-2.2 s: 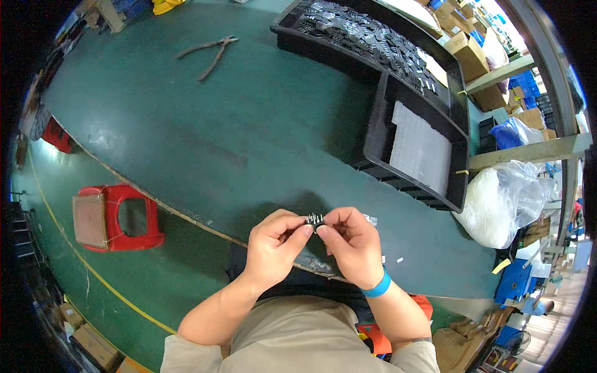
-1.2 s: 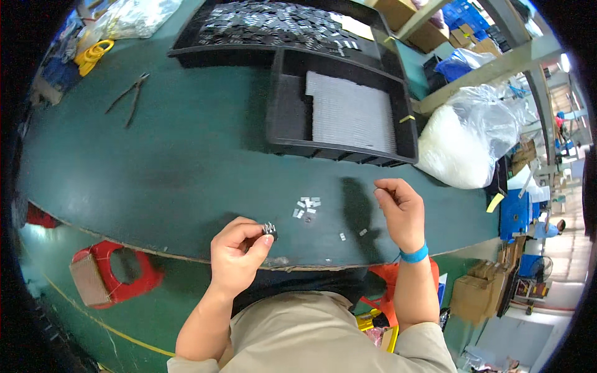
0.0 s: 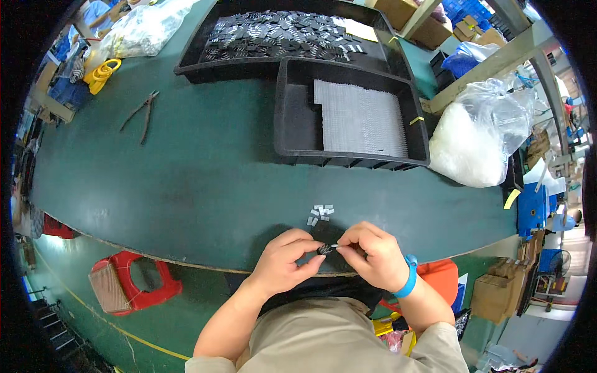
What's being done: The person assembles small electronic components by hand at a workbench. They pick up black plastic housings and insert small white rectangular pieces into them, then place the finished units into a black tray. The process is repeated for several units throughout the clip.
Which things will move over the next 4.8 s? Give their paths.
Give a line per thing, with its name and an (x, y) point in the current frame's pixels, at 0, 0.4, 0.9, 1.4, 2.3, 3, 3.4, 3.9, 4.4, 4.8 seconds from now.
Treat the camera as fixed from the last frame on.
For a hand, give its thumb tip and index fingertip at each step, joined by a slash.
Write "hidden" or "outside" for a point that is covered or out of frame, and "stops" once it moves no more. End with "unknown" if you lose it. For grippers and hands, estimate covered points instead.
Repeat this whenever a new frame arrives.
small white rectangular piece: hidden hidden hidden hidden (343, 250) (328, 248) hidden hidden hidden hidden
small white rectangular piece: hidden hidden hidden hidden hidden (326, 218) (326, 218) (335, 233) (333, 246) (328, 248)
right hand: (342, 251)/(345, 244) (342, 251)/(342, 244) (338, 255)/(335, 247) (344, 255)/(336, 240) (344, 256)/(349, 249) (345, 254)/(336, 247) (341, 225)/(341, 218) (340, 237)/(341, 230) (342, 252)/(342, 244) (337, 251)/(337, 244)

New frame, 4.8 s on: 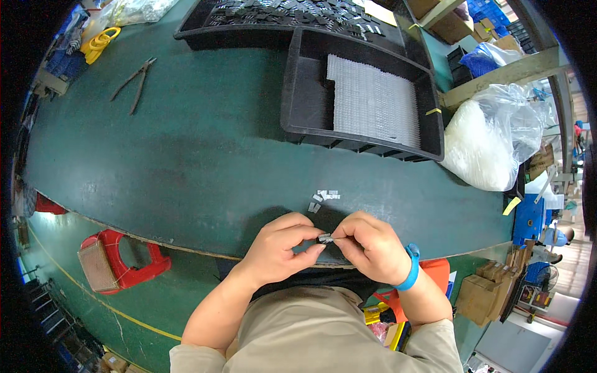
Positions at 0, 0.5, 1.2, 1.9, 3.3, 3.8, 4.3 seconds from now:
black plastic housing: (324, 239) (325, 236) (325, 233) (309, 202) (329, 75) hidden hidden
left hand: (320, 248)/(319, 235) (319, 245)/(318, 234) (320, 243)/(321, 230) (310, 212)/(316, 199) (327, 82)/(327, 70) (306, 97)/(300, 89) (302, 94)/(295, 89)
right hand: (338, 243)/(339, 236) (340, 248)/(337, 236) (342, 248)/(340, 234) (329, 217)/(337, 184) (347, 236)/(341, 209) (346, 237)/(343, 214) (346, 241)/(342, 217)

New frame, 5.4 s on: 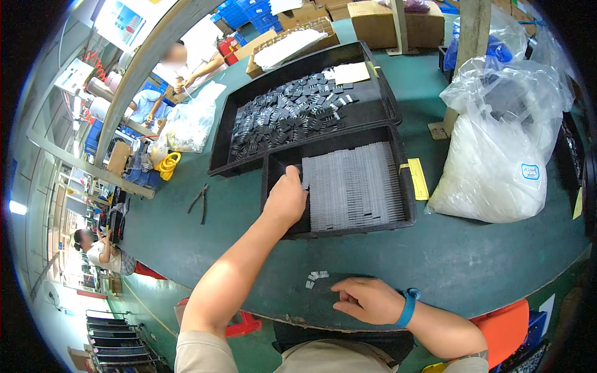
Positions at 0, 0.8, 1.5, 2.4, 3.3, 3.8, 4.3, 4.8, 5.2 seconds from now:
left hand: (301, 192)/(294, 176) (305, 195)/(304, 196) (305, 193)/(301, 193) (297, 186)/(305, 173) (304, 190)/(301, 189) (299, 194)/(302, 189) (297, 194)/(301, 187) (301, 215)/(299, 201) (313, 281)/(318, 263)

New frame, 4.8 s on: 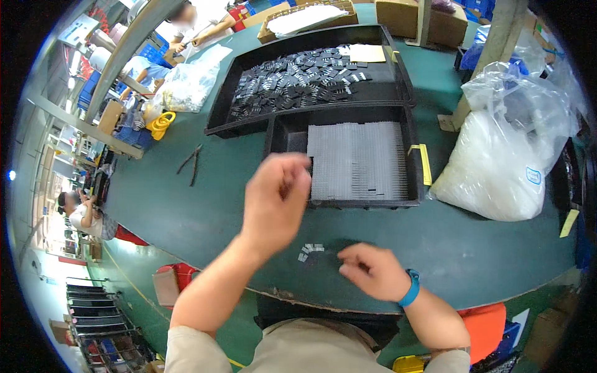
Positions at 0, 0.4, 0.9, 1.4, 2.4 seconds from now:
bunch of small white pieces: (309, 250) (309, 250) (332, 249) (352, 247) (340, 249)
left hand: (306, 181)/(306, 165) (306, 254)/(313, 235) (289, 259)/(293, 250) (327, 275)/(338, 271) (325, 238)/(333, 251)
right hand: (346, 267)/(345, 253) (361, 256)/(363, 247) (310, 253)/(311, 246) (363, 251)/(363, 242) (365, 259)/(368, 253)

